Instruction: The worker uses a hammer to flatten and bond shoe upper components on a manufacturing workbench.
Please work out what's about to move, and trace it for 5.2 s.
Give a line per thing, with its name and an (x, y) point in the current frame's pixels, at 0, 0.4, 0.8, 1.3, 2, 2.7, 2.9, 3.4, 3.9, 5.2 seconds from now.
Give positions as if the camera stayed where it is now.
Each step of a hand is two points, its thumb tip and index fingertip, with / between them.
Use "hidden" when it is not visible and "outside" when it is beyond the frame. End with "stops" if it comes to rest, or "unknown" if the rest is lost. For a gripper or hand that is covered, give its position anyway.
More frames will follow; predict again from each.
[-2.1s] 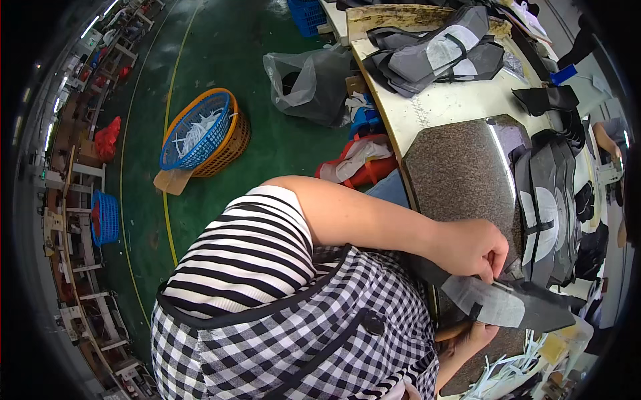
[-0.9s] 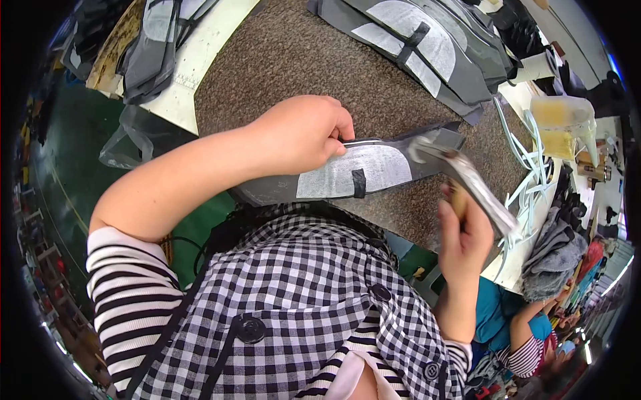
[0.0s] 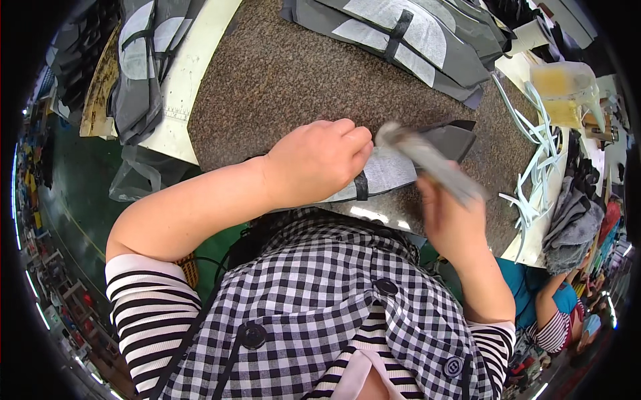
wooden-handled hammer: (433, 175) (421, 171) (415, 163) (390, 169) (442, 146) (418, 184) (419, 170) (395, 173) (393, 165) (491, 185)
gray shoe upper with white patch: (365, 173) (352, 176) (351, 170) (343, 179) (413, 158) (426, 161) (416, 161) (407, 163) (401, 163) (324, 103)
left hand: (352, 164)/(368, 146) (341, 157)/(346, 145) (331, 166)/(334, 157) (303, 166)/(310, 158) (360, 157)/(370, 148) (333, 171)/(351, 154) (326, 176)/(345, 160) (320, 164)/(326, 150) (316, 173)/(317, 161) (297, 152)/(288, 93)
right hand: (425, 183)/(427, 168) (415, 184)/(415, 171) (404, 185)/(407, 168) (389, 186)/(390, 166) (428, 173)/(437, 155) (415, 193)/(419, 175) (411, 194)/(415, 174) (394, 190)/(398, 170) (392, 182)/(390, 164) (475, 190)/(468, 171)

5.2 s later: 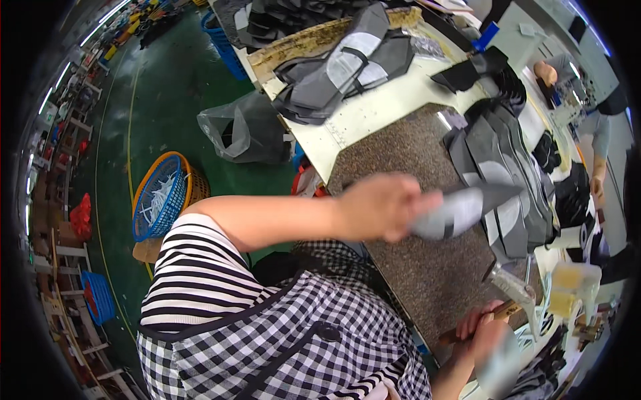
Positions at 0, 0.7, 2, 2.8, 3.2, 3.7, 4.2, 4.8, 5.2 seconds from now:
wooden-handled hammer: (498, 312) (386, 174) (391, 180) (450, 246) (491, 284) (492, 277) (486, 325) (487, 312) (480, 334)
gray shoe upper with white patch: (446, 213) (371, 54) stops
gray shoe upper with white patch: (504, 195) (504, 195) (504, 195) (504, 195) (499, 181) (517, 133) (412, 248) (417, 249) (412, 270)
translucent plastic bag: (243, 128) (243, 128) (240, 129) (344, 169) stops
left hand: (401, 227)/(435, 193) (261, 108)/(235, 104) (260, 174)/(274, 154) (373, 197)/(393, 203) (515, 232)/(521, 224) (555, 151)/(557, 140) (452, 283)/(462, 278) (456, 288)/(467, 291) (459, 284)/(468, 279)
right hand: (488, 310)/(488, 299) (383, 181)/(382, 189) (382, 189)/(386, 192) (434, 255)/(433, 254) (479, 287)/(478, 283) (483, 278)/(480, 276) (474, 326)/(478, 321) (464, 311)/(475, 309) (467, 330)/(472, 330)

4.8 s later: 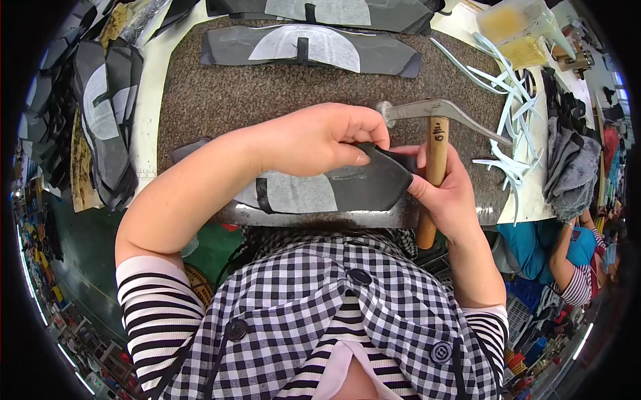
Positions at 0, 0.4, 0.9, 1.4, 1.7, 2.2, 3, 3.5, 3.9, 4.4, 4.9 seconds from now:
wooden-handled hammer: (437, 148) (456, 172) (433, 170) (430, 158) (429, 158) (434, 152) (427, 166) (410, 169) (419, 180) (433, 167) (414, 174)
gray shoe upper with white patch: (275, 186) (308, 194) (297, 182) (295, 187) (307, 196) (290, 187) (283, 195) (308, 203) (316, 205) (344, 183) (343, 183)
left hand: (363, 168)/(380, 157) (372, 151)/(376, 136) (369, 141)/(373, 136) (361, 150)/(373, 140) (360, 151)/(363, 140) (354, 171)/(361, 155) (344, 178)/(355, 159) (330, 178)/(331, 168) (328, 178)/(329, 169) (350, 161)/(345, 155) (338, 157)/(337, 151)
right hand: (405, 175)/(419, 158) (437, 183)/(443, 175) (431, 187)/(437, 173) (431, 175)/(444, 169) (427, 175)/(434, 160) (429, 167)/(433, 150) (417, 178)/(419, 164) (406, 188)/(406, 174) (404, 191)/(405, 173) (424, 184)/(430, 170) (408, 184)/(409, 171)

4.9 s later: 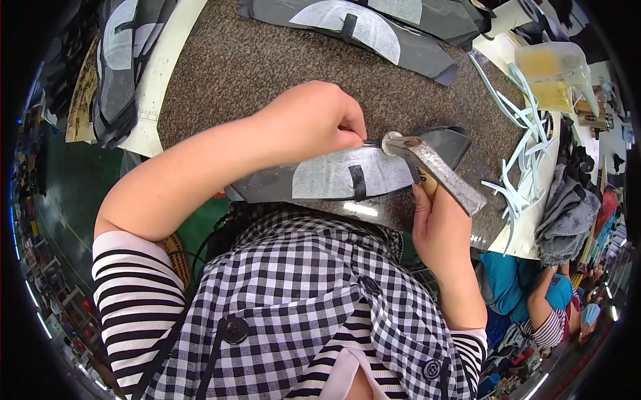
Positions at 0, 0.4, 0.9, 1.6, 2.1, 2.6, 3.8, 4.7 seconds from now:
wooden-handled hammer: (428, 179) (419, 170) (395, 177) (432, 169) (424, 173) (396, 156) (376, 160) (474, 162)
gray shoe upper with white patch: (356, 170) (352, 171) (351, 174) (406, 164) (404, 164) (386, 163) (387, 164) (408, 158)
left hand: (357, 142)/(357, 136) (338, 146)/(341, 143) (316, 158)/(319, 150) (359, 146)/(361, 138) (325, 165)/(340, 154) (302, 156)/(320, 146) (298, 170)/(310, 146) (379, 188)/(395, 141)
right hand: (420, 187)/(423, 176) (413, 187)/(416, 171) (395, 183)/(401, 168) (426, 180)/(433, 159) (410, 187)/(411, 174) (389, 176)/(392, 162) (374, 172)/(373, 159) (471, 160)/(463, 153)

